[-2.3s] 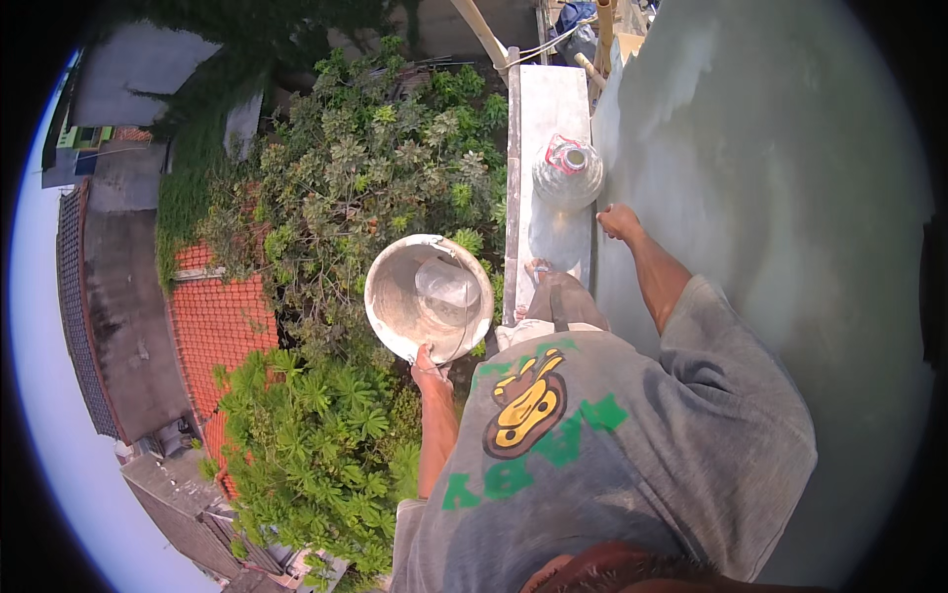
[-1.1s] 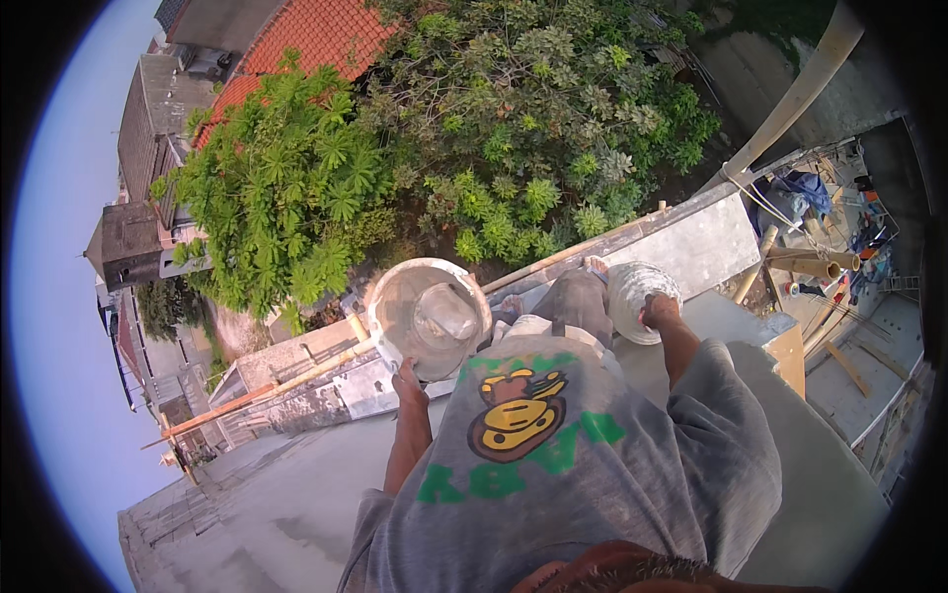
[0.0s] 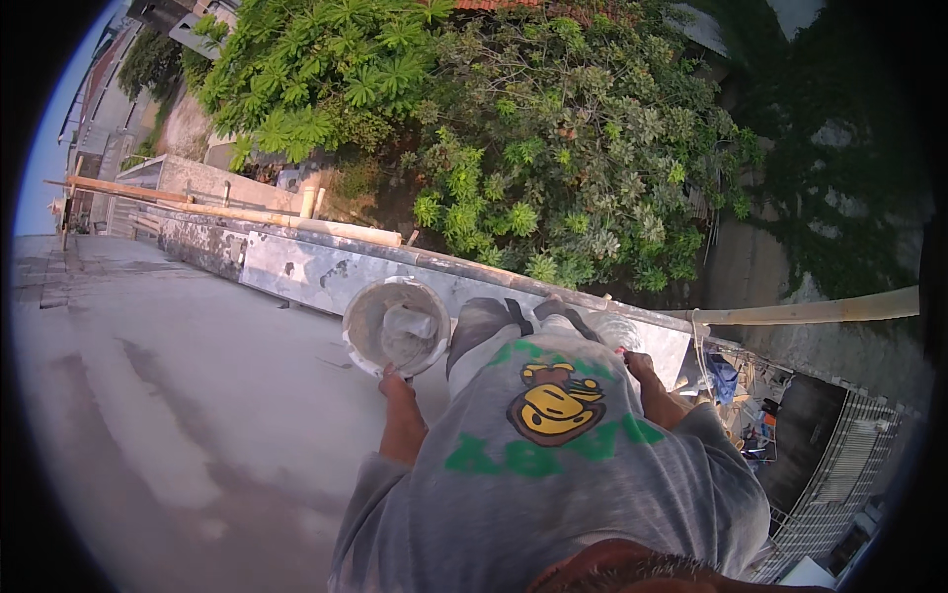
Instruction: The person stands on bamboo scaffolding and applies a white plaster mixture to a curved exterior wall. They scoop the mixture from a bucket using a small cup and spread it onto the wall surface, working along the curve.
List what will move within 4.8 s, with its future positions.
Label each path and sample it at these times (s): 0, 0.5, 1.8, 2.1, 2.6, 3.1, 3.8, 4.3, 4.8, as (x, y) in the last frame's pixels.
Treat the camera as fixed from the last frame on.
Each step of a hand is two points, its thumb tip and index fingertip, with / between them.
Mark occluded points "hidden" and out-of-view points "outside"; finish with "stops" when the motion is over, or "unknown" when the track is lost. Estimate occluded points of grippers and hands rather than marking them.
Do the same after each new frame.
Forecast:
plaster-stained bucket: (396, 326) (399, 345) (386, 345) (380, 341) (322, 315) (299, 309) (270, 292) (257, 279) (248, 267)
large clear water jug with red handle: (612, 334) (594, 298) (504, 275) (513, 280) (501, 254) (427, 245) (369, 231) (284, 246) (264, 265)
small translucent plastic cup: (410, 325) (409, 340) (395, 339) (389, 335) (328, 314) (306, 307) (275, 288) (261, 274) (251, 259)
left hand: (389, 360)/(391, 365) (405, 377)/(412, 386) (406, 371)/(414, 383) (401, 372)/(408, 383) (346, 346)/(352, 357) (318, 336)/(326, 350) (301, 323)/(308, 333) (289, 307)/(297, 316) (274, 288)/(284, 292)
right hand: (622, 360)/(621, 362) (625, 308)/(629, 317) (540, 264)/(547, 270) (548, 264)/(553, 270) (543, 235)/(547, 244) (473, 224)/(477, 230) (406, 226)/(419, 230) (314, 247)/(329, 243) (288, 265)/(298, 260)

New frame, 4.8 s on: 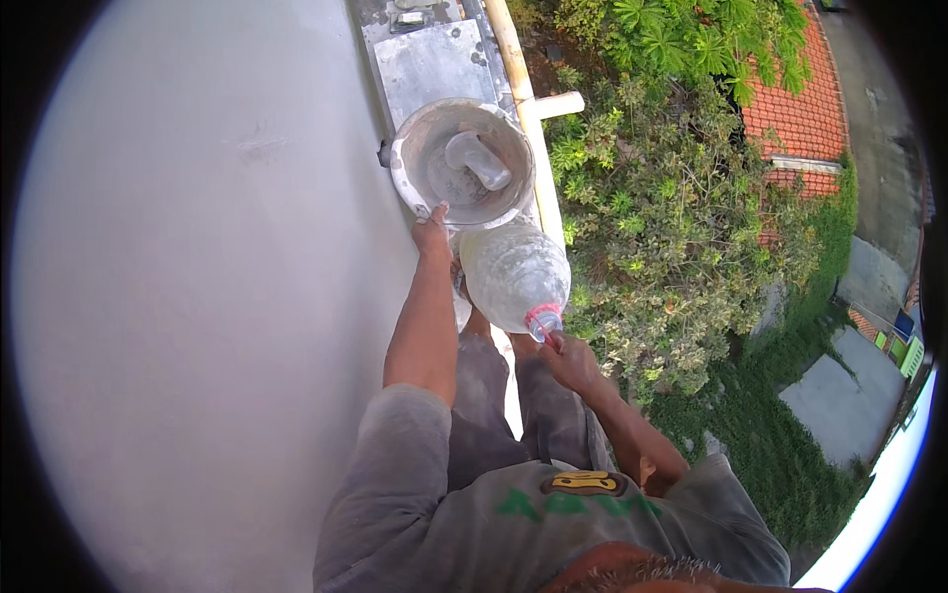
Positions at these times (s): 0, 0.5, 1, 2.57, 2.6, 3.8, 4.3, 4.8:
large clear water jug with red handle: (515, 276) (516, 268) (520, 271) (531, 284) (532, 284) (548, 315) (536, 280) (466, 284)
left hand: (442, 201)/(439, 207) (444, 188)/(439, 196) (448, 230)/(431, 228) (448, 301)/(449, 303) (445, 300)/(447, 301) unknown
right hand: (542, 341)/(552, 348) (557, 352)/(566, 359) (573, 337)/(572, 343) (556, 374)/(564, 372) (554, 375)/(563, 373) (679, 438)/(692, 449) (644, 376)/(670, 360) (485, 287)/(492, 281)

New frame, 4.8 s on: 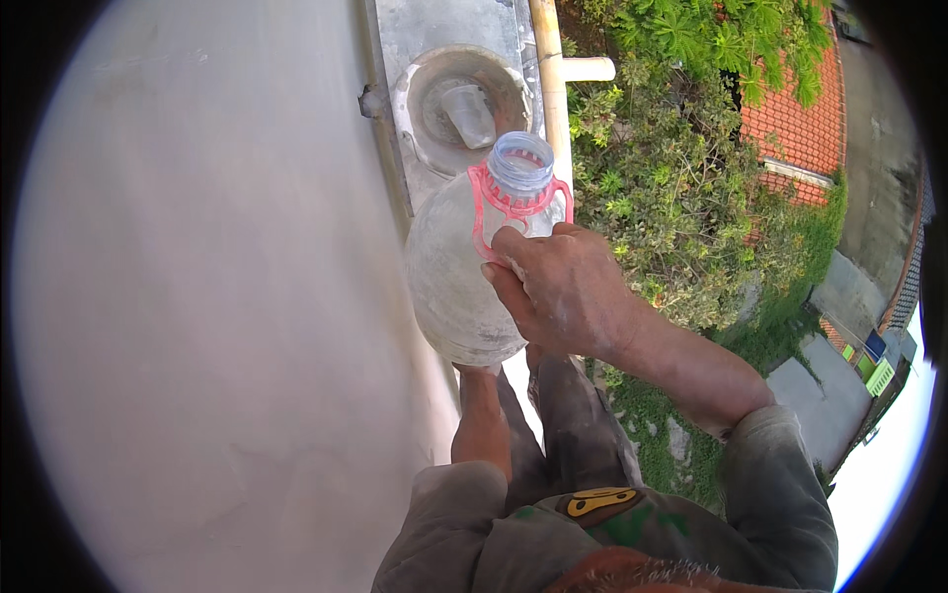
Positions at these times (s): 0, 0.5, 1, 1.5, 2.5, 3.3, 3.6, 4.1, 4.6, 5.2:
large clear water jug with red handle: (477, 267) (474, 259) (471, 263) (462, 281) (469, 297) stops
right hand: (504, 273)/(515, 266) (469, 225)/(477, 222) (465, 205)/(473, 203) (454, 213)/(468, 213) (469, 219)/(479, 224) (465, 211)/(477, 214) (463, 211)/(470, 215) (460, 209)/(466, 212) stops

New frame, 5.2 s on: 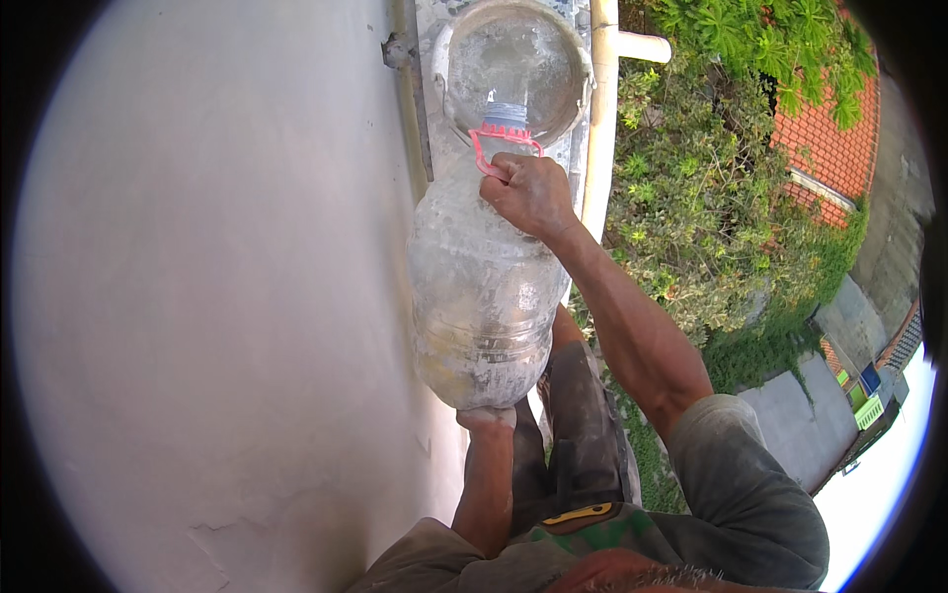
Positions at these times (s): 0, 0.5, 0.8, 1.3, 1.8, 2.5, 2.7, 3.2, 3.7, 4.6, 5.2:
plaster-stained bucket: (512, 73) (512, 73) (512, 73) (512, 73) (512, 73) (512, 73) (519, 77) (507, 157) (489, 179) (588, 232) (775, 389)
large clear water jug with red handle: (489, 282) (484, 278) (490, 266) (521, 282) (559, 309) (635, 339) (631, 346) (609, 356) (550, 371) (530, 340) hidden
small translucent plastic cup: (495, 74) (495, 74) (495, 74) (495, 74) (495, 74) (495, 74) (550, 40) (542, 141) (516, 183) (661, 281) hidden
left hand: (451, 384)/(464, 354) (451, 381)/(465, 351) (455, 346)/(473, 316) (459, 300)/(482, 273) (440, 233)/(453, 238) (485, 167)/(485, 158) (500, 141)/(488, 121) (478, 145)/(457, 149) (421, 177)/(404, 180) (485, 220)/(476, 229) (658, 347)/(621, 375)
right hand: (492, 181)/(501, 182) (494, 192)/(503, 194) (486, 233)/(498, 239) (562, 462)/(577, 461) (589, 536)/(614, 534) (641, 476)/(647, 487) (641, 472)/(641, 480) (602, 453)/(596, 451) (516, 457)/(515, 454) (491, 443)/(489, 441) (653, 318)/(671, 281)

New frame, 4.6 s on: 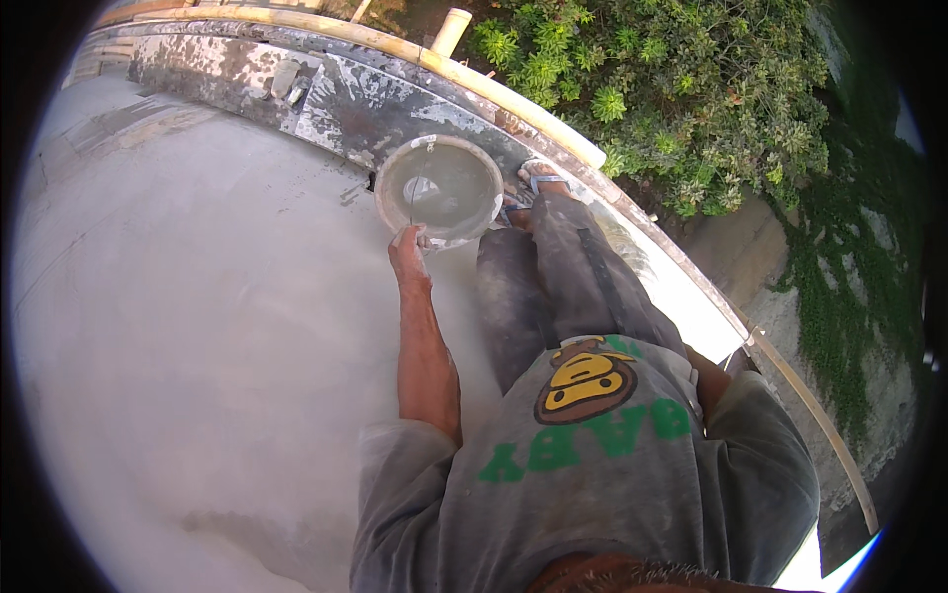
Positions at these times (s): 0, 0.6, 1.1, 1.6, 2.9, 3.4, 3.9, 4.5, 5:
plaster-stained bucket: (438, 191) (404, 197) (348, 222) (284, 267) (220, 210) (233, 190) (217, 177) (196, 173) (182, 167)
small translucent plastic cup: (422, 194) (377, 204) (320, 245) hidden (280, 78) (165, 75) (104, 158) (199, 70) (170, 77)
left hand: (415, 226)/(419, 231) (408, 223)/(414, 240) (377, 234)/(392, 264) (314, 260)/(332, 291) (216, 205)/(235, 202) (226, 178)/(251, 172) (226, 164)/(251, 163) (217, 159)/(232, 156) (203, 152)/(223, 150)
right hand: (648, 340)/(649, 341) (506, 181)/(496, 156) (430, 228)/(383, 220) (408, 220)/(398, 208) (303, 49)/(329, 59) (141, 69)/(158, 55) (94, 145)/(101, 149) (192, 58)/(205, 46) (171, 63)/(179, 62)

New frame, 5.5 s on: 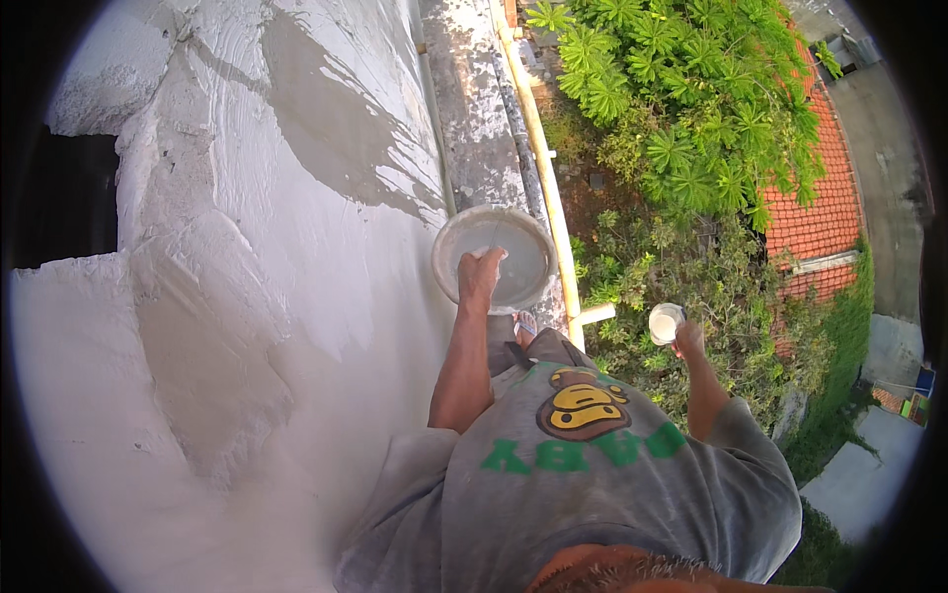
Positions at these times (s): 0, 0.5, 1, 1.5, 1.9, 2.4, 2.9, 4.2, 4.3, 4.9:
plaster-stained bucket: (493, 259) (475, 150) (462, 94) (448, 44) (456, 22) outside outside outside outside outside
small translucent plastic cup: (667, 323) (672, 270) (580, 86) (481, 26) (472, 15) (472, 8) hidden outside outside outside
left hand: (499, 248)/(500, 266) (480, 126)/(475, 136) (475, 85)/(467, 105) (452, 19)/(453, 48) (456, 1)/(459, 21) outside outside outside outside outside
right hand: (678, 329)/(675, 339) (687, 272)/(681, 284) (595, 82)/(597, 95) (496, 23)/(500, 30) (482, 13)/(485, 21) (480, 4)/outside (459, 2)/outside outside outside outside

